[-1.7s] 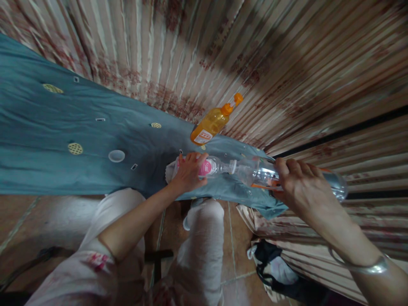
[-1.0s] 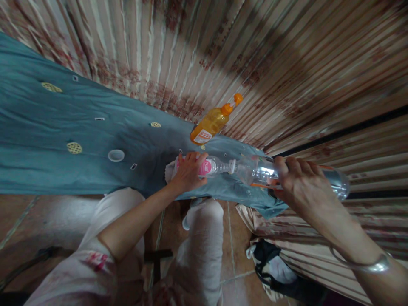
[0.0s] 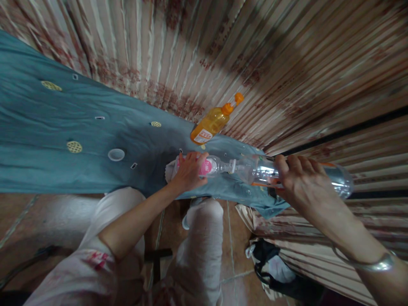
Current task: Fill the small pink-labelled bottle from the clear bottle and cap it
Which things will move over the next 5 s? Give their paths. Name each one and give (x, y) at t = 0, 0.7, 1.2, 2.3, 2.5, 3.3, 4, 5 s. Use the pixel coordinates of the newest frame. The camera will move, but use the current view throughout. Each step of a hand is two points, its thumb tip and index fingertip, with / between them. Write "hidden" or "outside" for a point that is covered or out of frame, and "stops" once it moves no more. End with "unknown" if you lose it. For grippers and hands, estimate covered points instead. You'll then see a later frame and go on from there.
small pink-labelled bottle: (200, 167) (200, 167) (200, 167) (192, 160) (187, 159) (177, 151) (179, 162) (178, 163)
large clear bottle with orange and black label: (286, 174) (287, 171) (289, 167) (238, 181) (242, 184) (255, 221) (216, 96) (166, 118)
left hand: (203, 177)/(206, 155) (204, 177)/(206, 154) (203, 177)/(206, 155) (194, 169)/(190, 145) (191, 165)/(186, 141) (182, 160)/(175, 134) (183, 171)/(176, 146) (181, 171)/(175, 147)
right hand: (276, 175)/(279, 163) (279, 172)/(279, 162) (282, 169)/(279, 156) (222, 191)/(229, 177) (221, 189)/(223, 179) (220, 215)/(221, 200) (190, 112)/(204, 106) (156, 137)/(160, 128)

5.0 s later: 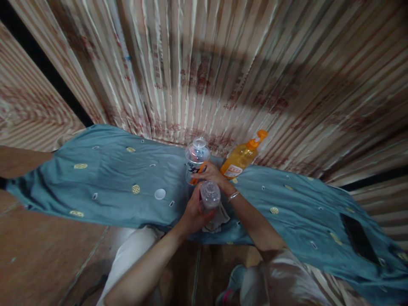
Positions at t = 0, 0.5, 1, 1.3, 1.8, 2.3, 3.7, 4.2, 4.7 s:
small pink-labelled bottle: (210, 201) (210, 198) (203, 192) (196, 194) (206, 193) (206, 191) (207, 191) (205, 187) (205, 194)
large clear bottle with orange and black label: (197, 163) (205, 160) stops
white wiping cloth: (217, 220) (217, 220) (212, 214) (216, 210) (228, 199) (218, 208) (226, 213) (235, 199) (220, 220)
left hand: (214, 210)/(207, 184) (217, 208)/(208, 182) (211, 203)/(199, 181) (204, 206)/(192, 183) (216, 209)/(202, 183) (216, 201)/(202, 176) (211, 204)/(204, 180) (213, 198)/(204, 183) (213, 200)/(201, 185)
right hand: (191, 176)/(194, 166) (209, 174)/(212, 160) (211, 209)/(215, 200) (212, 201)/(214, 194) (214, 199)/(211, 181) (210, 193)/(207, 187) (225, 196)/(217, 185) (217, 205)/(218, 187) (221, 196)/(204, 192)

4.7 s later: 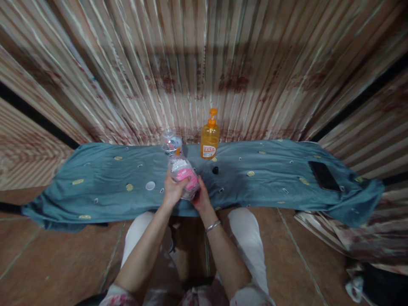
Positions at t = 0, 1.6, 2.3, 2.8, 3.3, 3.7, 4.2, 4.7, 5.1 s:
white wiping cloth: (196, 189) (193, 165) (196, 188) (199, 187) (195, 159) (197, 169) (197, 181) (199, 187) (199, 196)
left hand: (190, 177)/(180, 169) (196, 180)/(188, 166) (196, 186)/(186, 167) (198, 186)/(189, 170) (196, 185)/(185, 168) (197, 181)/(184, 168) (199, 182)/(185, 167) (202, 183)/(185, 167) (198, 185)/(187, 168)
right hand: (198, 174)/(187, 175) (190, 180)/(190, 164) (196, 177)/(194, 174) (195, 175)/(194, 172) (197, 169)/(194, 160) (195, 178)/(196, 167) (201, 176)/(188, 179) stops

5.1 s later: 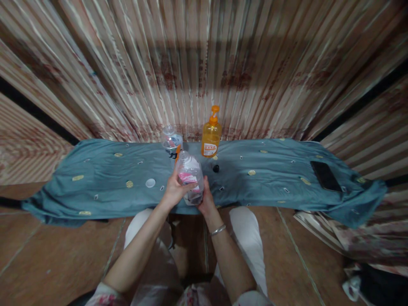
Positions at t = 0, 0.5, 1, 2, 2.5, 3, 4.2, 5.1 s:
small pink-labelled bottle: (191, 177) (188, 174) (183, 171) (189, 174) (187, 175) (178, 179) (192, 169) (205, 168)
white wiping cloth: (200, 194) (199, 176) (198, 163) (199, 189) (197, 186) (199, 177) (200, 189) (200, 189)
small black bottle cap: (216, 168) (216, 168) (216, 168) (216, 168) (216, 168) (216, 168) (217, 169) (215, 153)
left hand: (198, 184)/(187, 166) (198, 181)/(184, 164) (194, 178)/(180, 162) (196, 181)/(182, 164) (198, 184)/(184, 168) (189, 186)/(176, 172) (202, 176)/(192, 162) (207, 180)/(201, 163)
right hand: (204, 174)/(190, 176) (201, 176)/(197, 172) (195, 175)/(196, 163) (202, 176)/(194, 175) (195, 179)/(191, 176) (211, 170)/(198, 168) (213, 169)/(217, 162) (215, 160)/(209, 151)

